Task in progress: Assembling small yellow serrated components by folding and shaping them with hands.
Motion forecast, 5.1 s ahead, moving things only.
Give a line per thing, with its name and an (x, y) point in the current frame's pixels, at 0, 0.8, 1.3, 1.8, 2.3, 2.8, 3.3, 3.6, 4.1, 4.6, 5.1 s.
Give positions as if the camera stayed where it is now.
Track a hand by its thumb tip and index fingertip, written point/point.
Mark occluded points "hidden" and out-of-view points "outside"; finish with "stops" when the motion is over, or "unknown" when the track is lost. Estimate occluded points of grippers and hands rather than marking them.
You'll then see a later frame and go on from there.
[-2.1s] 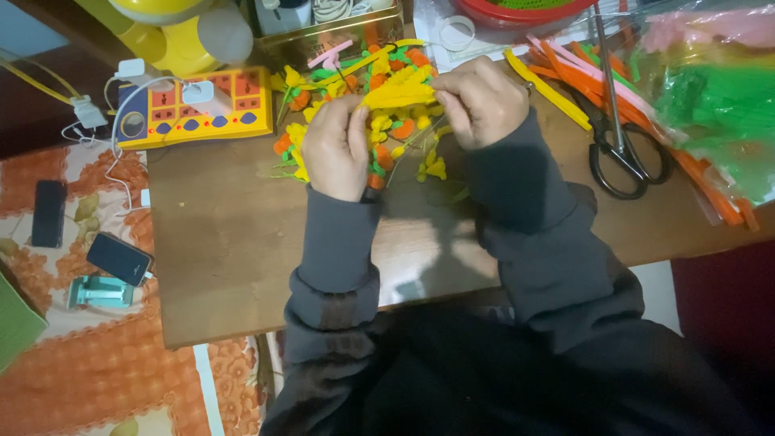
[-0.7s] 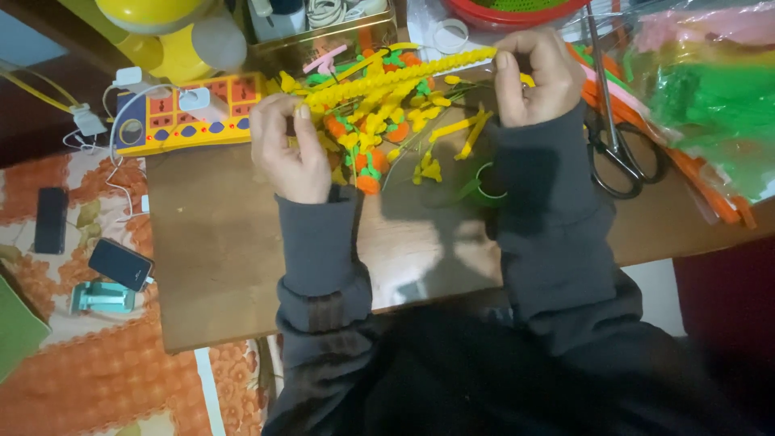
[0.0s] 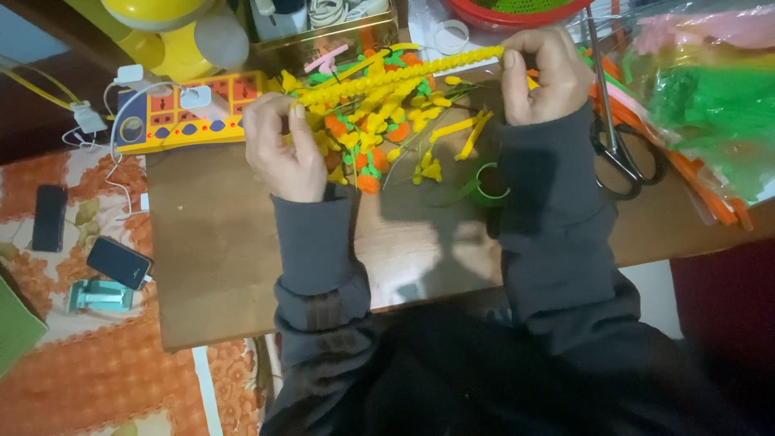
yellow crimped pipe cleaner bunch: (400, 74) (383, 83) (382, 85) (381, 95) (375, 95) (370, 117) (378, 129) (372, 131) (392, 117) (381, 118) (374, 108)
left hand: (290, 107)/(296, 109) (381, 114)/(385, 112) (388, 115)/(395, 123) (395, 121)/(401, 116) (401, 130)/(407, 125) (413, 137)/(416, 130) (415, 139)/(413, 119) (417, 135)/(411, 110) (431, 148)/(406, 101) (376, 138)/(352, 104) (349, 113)/(332, 104)
right hand: (514, 52)/(513, 48) (422, 99)/(415, 96) (404, 105)/(401, 101) (404, 115)/(400, 111) (402, 112)/(404, 107) (398, 111)/(409, 109) (415, 121)/(412, 113) (406, 121)/(403, 114) (432, 112)/(427, 106) (424, 117)/(418, 113) (421, 122)/(417, 115)

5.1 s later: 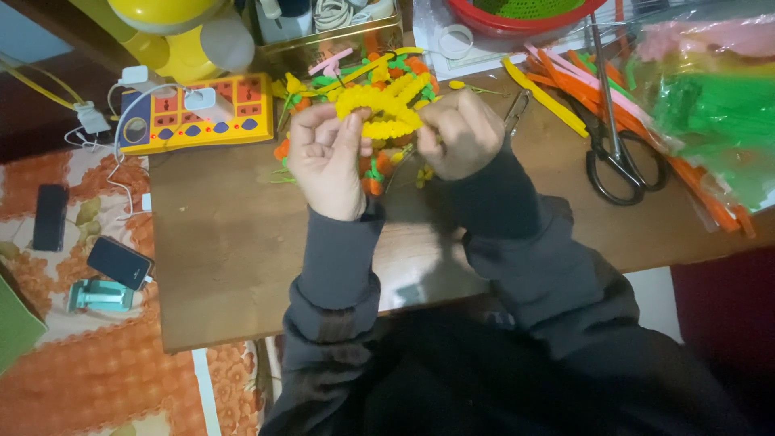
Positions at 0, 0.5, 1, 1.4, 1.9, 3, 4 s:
yellow crimped pipe cleaner bunch: (377, 113) (377, 110) (385, 108) (415, 101) (436, 107) (445, 113) (452, 176)
left hand: (351, 117)/(335, 108) (345, 119)/(340, 106) (346, 124)/(340, 115) (369, 134)/(369, 125) (374, 124)/(378, 119) (376, 120)/(382, 127) (440, 185)/(442, 178)
right hand: (424, 127)/(420, 119) (421, 126)/(422, 118) (402, 136)/(422, 102) (404, 142)/(402, 112) (394, 127)/(398, 115) (403, 119)/(406, 105) (456, 186)/(434, 177)

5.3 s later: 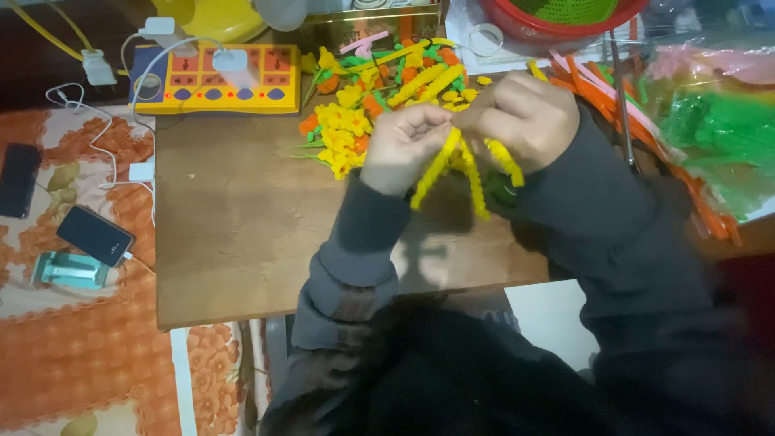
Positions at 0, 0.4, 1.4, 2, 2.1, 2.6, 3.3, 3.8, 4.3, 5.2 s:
yellow crimped pipe cleaner bunch: (465, 154) (460, 160) (463, 128) (457, 130) (456, 130) (453, 102) (461, 132) (466, 144) (464, 143) (452, 134)
left hand: (452, 128)/(460, 126) (459, 137)/(463, 122) (455, 128)/(453, 113) (445, 114)/(453, 104) (446, 112)/(454, 100) (441, 111)/(448, 89) (448, 120)/(455, 109) (441, 119)/(458, 123) (458, 133)/(459, 148) (464, 141)/(462, 123)
right hand: (456, 129)/(455, 114) (455, 128)/(456, 114) (459, 119)/(452, 89) (465, 115)/(464, 90) (463, 116)/(460, 92) (464, 109)/(459, 83) (464, 95)/(447, 88) (460, 121)/(458, 96) (472, 133)/(462, 115) (471, 127)/(476, 113)

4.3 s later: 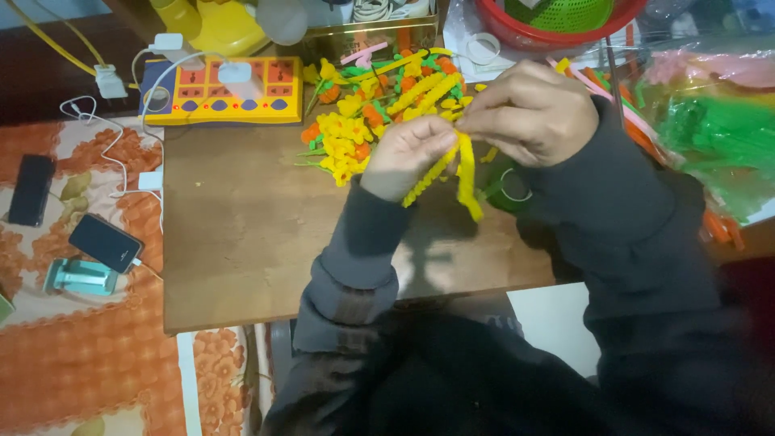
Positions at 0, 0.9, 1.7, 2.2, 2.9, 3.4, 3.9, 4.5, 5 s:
yellow crimped pipe cleaner bunch: (461, 148) (450, 139) (472, 138) (475, 136) (457, 138) (438, 118) (409, 98) (395, 96) (453, 140)
left hand: (455, 138)/(457, 153) (462, 146)/(460, 129) (455, 125)/(452, 118) (462, 134)/(458, 127) (466, 147)/(465, 137) (442, 124)/(438, 109) (422, 108)/(409, 96) (409, 105)/(399, 100) (445, 117)/(444, 110)
right hand: (468, 138)/(458, 121) (469, 132)/(473, 119) (455, 118)/(464, 102) (490, 123)/(465, 103) (472, 142)/(473, 119) (473, 109)/(460, 92) (454, 121)/(438, 100) (427, 163)/(426, 125) (466, 125)/(463, 104)

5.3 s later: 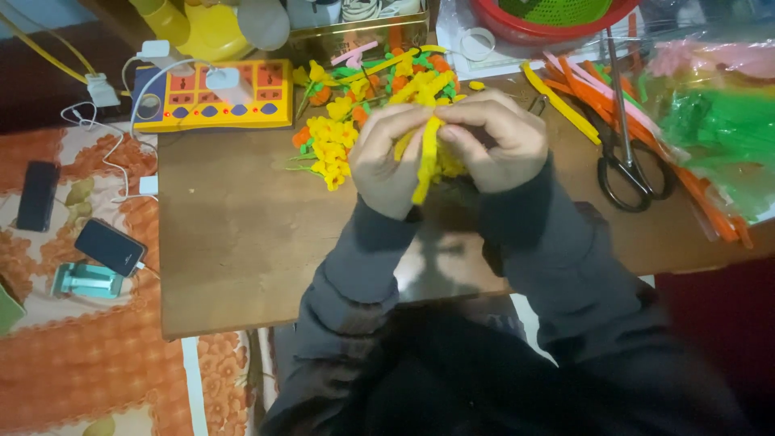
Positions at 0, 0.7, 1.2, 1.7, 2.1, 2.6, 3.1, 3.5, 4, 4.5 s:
yellow crimped pipe cleaner bunch: (427, 143) (417, 139) (428, 131) (434, 154) (465, 167) (421, 133) (430, 140) (425, 130) (429, 125) (433, 120)
left hand: (426, 120)/(430, 110) (444, 136)/(444, 111) (456, 149)/(449, 128) (450, 149)/(451, 131) (444, 144)/(442, 137) (425, 110)/(411, 87) (415, 124)/(418, 107) (427, 126)/(422, 111) (426, 132)/(423, 108) (412, 113)/(414, 86)
right hand: (440, 122)/(437, 108) (463, 128)/(456, 120) (467, 143)/(458, 127) (458, 149)/(459, 129) (462, 145)/(457, 141) (427, 117)/(421, 91) (442, 124)/(431, 105) (440, 126)/(428, 102) (445, 119)/(432, 94) (442, 109)/(433, 87)

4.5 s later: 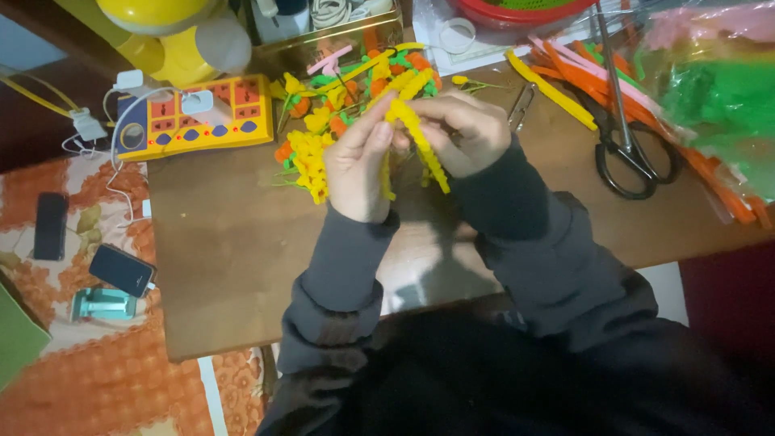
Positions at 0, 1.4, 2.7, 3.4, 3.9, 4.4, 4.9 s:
yellow crimped pipe cleaner bunch: (409, 131) (372, 153) (454, 119) (444, 122) (428, 117) (432, 112) (425, 113)
left hand: (387, 125)/(387, 97) (347, 129)/(382, 124) (404, 143)/(407, 137) (403, 146)/(400, 130) (384, 132)/(381, 118) (389, 135)/(386, 121) (383, 131)/(380, 119)
right hand: (416, 119)/(404, 97) (380, 172)/(369, 135) (443, 141)/(421, 134) (441, 136)/(429, 117) (438, 135)/(429, 95) (448, 124)/(437, 97) (439, 137)/(437, 74)

